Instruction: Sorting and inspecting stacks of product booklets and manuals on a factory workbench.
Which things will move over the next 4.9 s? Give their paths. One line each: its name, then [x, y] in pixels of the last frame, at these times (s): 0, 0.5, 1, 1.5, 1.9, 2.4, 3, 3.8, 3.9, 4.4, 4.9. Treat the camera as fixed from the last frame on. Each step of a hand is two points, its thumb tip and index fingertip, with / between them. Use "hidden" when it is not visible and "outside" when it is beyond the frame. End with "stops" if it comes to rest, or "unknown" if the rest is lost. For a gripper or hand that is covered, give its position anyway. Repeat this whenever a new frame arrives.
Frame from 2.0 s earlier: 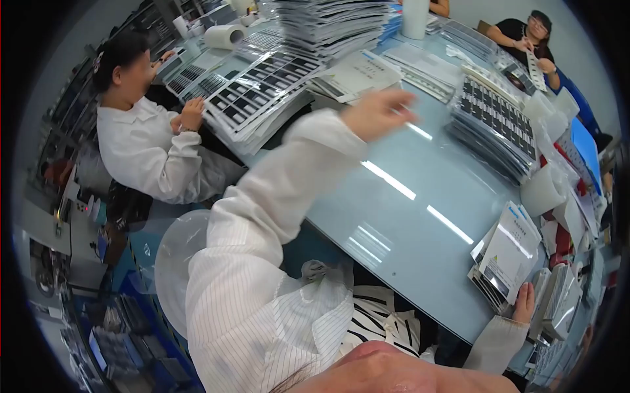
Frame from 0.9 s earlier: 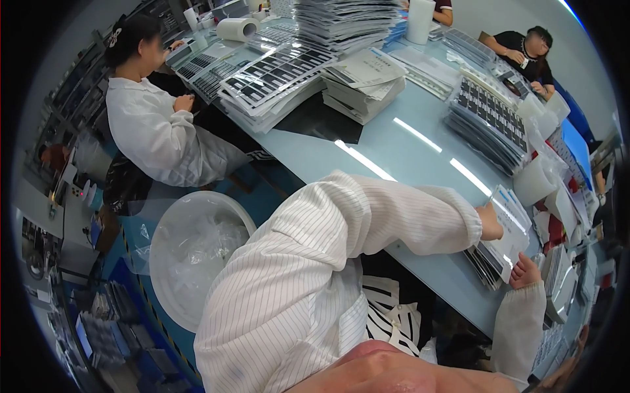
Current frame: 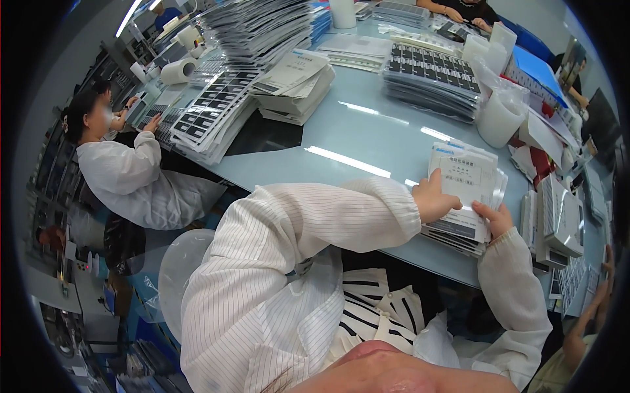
thick stack of printed white sheets: [465, 195] [442, 184] [454, 176] [449, 176] [448, 173] [444, 170] [451, 177] [450, 175] [450, 176] [446, 172] [444, 171]
left hand: [455, 207]/[437, 174] [421, 132]/[401, 105] [442, 125]/[434, 112] [438, 117]/[433, 119] [445, 121]/[438, 123] [443, 125]/[437, 123] [419, 119]/[432, 132] [429, 175]/[430, 133] [430, 179]/[431, 139] [436, 184]/[430, 121] [415, 180]/[407, 141]
right hand: [474, 202]/[479, 196] [464, 199]/[463, 162] [467, 185]/[464, 151] [479, 201]/[492, 159] [482, 193]/[500, 160] [472, 201]/[495, 159] [478, 206]/[520, 184] [473, 198]/[489, 187] [471, 198]/[488, 188] [467, 197]/[487, 186] [464, 198]/[488, 184]

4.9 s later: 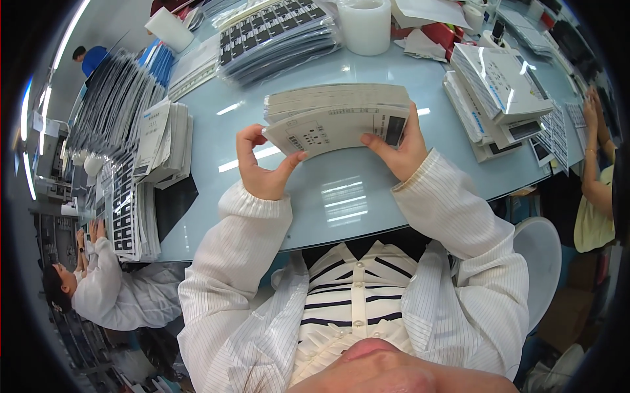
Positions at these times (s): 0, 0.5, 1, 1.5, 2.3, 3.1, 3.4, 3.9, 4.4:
thick stack of printed white sheets: [337, 116] [337, 108] [334, 133] [318, 149] [321, 146] [317, 147] [319, 147] [325, 151] [328, 149]
printed white sheet: [330, 131] [296, 142] [223, 122] [316, 116] [319, 116] [311, 112] [315, 116] [321, 124] [328, 131]
left hand: [303, 154]/[267, 126] [256, 161]/[248, 153] [200, 152]/[195, 144] [247, 145]/[269, 128] [298, 173]/[291, 151] [285, 186]/[249, 121] [275, 180]/[253, 117] [268, 177]/[271, 148] [261, 181]/[270, 143]
right hand: [365, 136]/[385, 102] [363, 139]/[384, 100] [373, 144]/[381, 119] [363, 156]/[376, 115] [368, 151]/[377, 111] [358, 169]/[377, 89] [355, 164]/[374, 85] [367, 171]/[363, 132] [354, 178]/[369, 102]

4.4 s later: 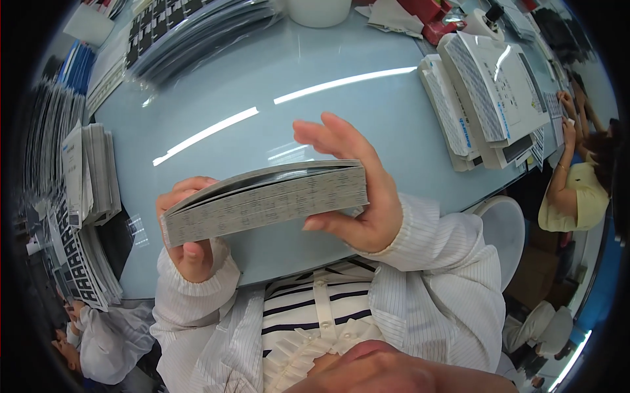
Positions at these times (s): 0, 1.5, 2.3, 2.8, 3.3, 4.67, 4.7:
thick stack of printed white sheets: [266, 200] [248, 190] [512, 79] [503, 65] [501, 67] [513, 74] [513, 74]
left hand: [192, 266]/[190, 190] [219, 237]/[189, 179] outside outside outside [463, 22]/outside [457, 20]/outside
right hand: [305, 230]/[322, 121] [316, 204]/[313, 162] [553, 134]/[531, 109] [540, 100]/[524, 99] [543, 105]/[523, 104] [506, 174]/[467, 185] [487, 178]/[452, 189]

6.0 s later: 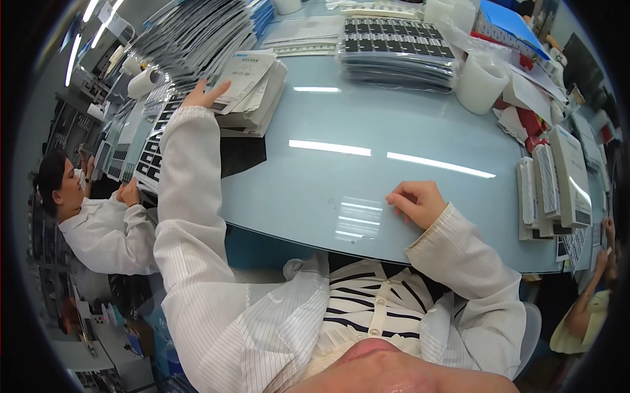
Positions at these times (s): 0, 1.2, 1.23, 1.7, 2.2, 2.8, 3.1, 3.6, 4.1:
loose bundle of Monarch sheets: [241, 82] [250, 76] [250, 76] [250, 75] [248, 74] [274, 54] [422, 139] [404, 172] [401, 165]
left hand: [231, 89]/[203, 81] [266, 85]/[228, 66] [266, 89]/[229, 67] [267, 89]/[231, 67] [253, 94]/[234, 66] [287, 86]/[256, 45] [397, 184]/[392, 108] [371, 168]/[395, 172] [373, 184]/[406, 183]
right hand: [390, 198]/[393, 204] [392, 199]/[395, 202] [392, 199]/[395, 202] [393, 202]/[396, 202] [392, 201]/[395, 202] [391, 191]/[389, 176] [405, 157]/[405, 145] [428, 166]/[415, 161] [433, 172]/[421, 167]

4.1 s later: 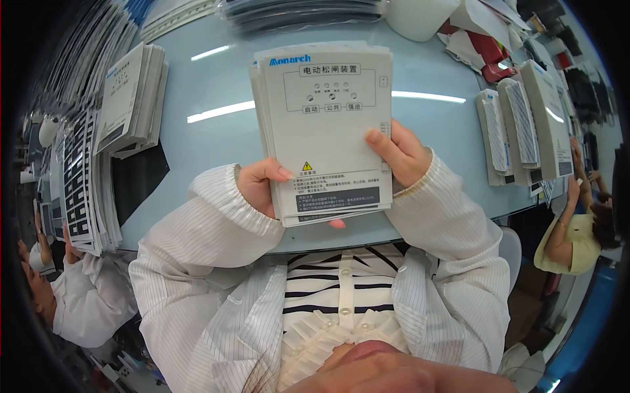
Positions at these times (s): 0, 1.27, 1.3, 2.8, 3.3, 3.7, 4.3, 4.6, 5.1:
loose bundle of Monarch sheets: [325, 135] [332, 142] [330, 141] [331, 148] stops
white Monarch sheet: [331, 132] [350, 145] [348, 144] [347, 149] [355, 150] [439, 124] [434, 132] [434, 132] hidden
white Monarch sheet: hidden hidden hidden hidden hidden [348, 154] [352, 157] [357, 156] [429, 127]
left hand: [290, 175]/[337, 151] [309, 192]/[335, 164] [307, 192]/[334, 164] [303, 182]/[325, 165] [305, 190]/[321, 165] [311, 195]/[322, 168] [318, 204]/[332, 163] [319, 200]/[329, 162] [304, 202]/[325, 168]
right hand: [371, 133]/[353, 123] [409, 201]/[401, 193] [407, 202]/[400, 194] [409, 202]/[403, 197] [424, 192]/[416, 186] [467, 170]/[467, 162] [406, 207]/[406, 208] [421, 193]/[418, 194] [464, 158]/[476, 151]

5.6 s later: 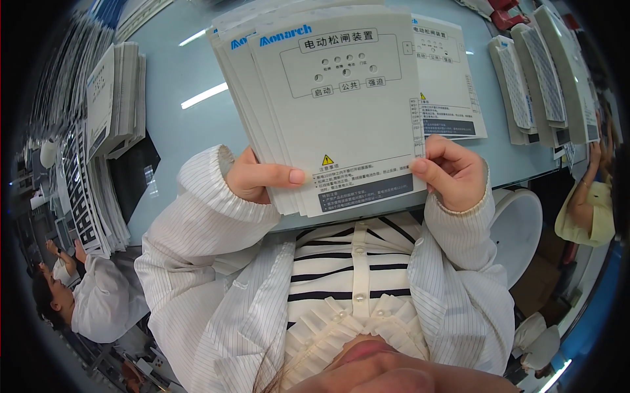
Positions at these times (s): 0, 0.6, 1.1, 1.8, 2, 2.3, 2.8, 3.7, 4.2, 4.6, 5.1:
white Monarch sheet: [345, 113] [436, 80] [443, 79] hidden hidden hidden hidden hidden hidden hidden hidden
white Monarch sheet: hidden [341, 112] [344, 112] [440, 72] [440, 73] [440, 73] hidden hidden hidden hidden hidden
white Monarch sheet: hidden hidden hidden [328, 106] [328, 105] [333, 108] [451, 61] [442, 71] hidden hidden hidden
white Monarch sheet: hidden hidden hidden hidden hidden hidden [323, 111] [335, 114] [441, 73] stops
white Monarch sheet: hidden hidden hidden hidden hidden hidden hidden hidden [328, 113] [334, 115] [349, 118]
left hand: [303, 179]/[326, 127] [304, 178]/[322, 127] [307, 178]/[323, 123] [295, 181]/[335, 130] [298, 179]/[331, 129] [307, 180]/[335, 132] [308, 179]/[336, 128] [312, 185]/[325, 128] [303, 182]/[332, 129] [294, 170]/[317, 133] [304, 176]/[323, 133]
right hand: [417, 165]/[416, 163] [479, 112]/[490, 103] [413, 176]/[414, 172] [481, 119]/[492, 108] [457, 132]/[465, 115] [409, 170]/[409, 150] [483, 120]/[490, 106] [413, 164]/[411, 165] [484, 118]/[488, 113] [464, 130]/[472, 120] [432, 158]/[430, 150]

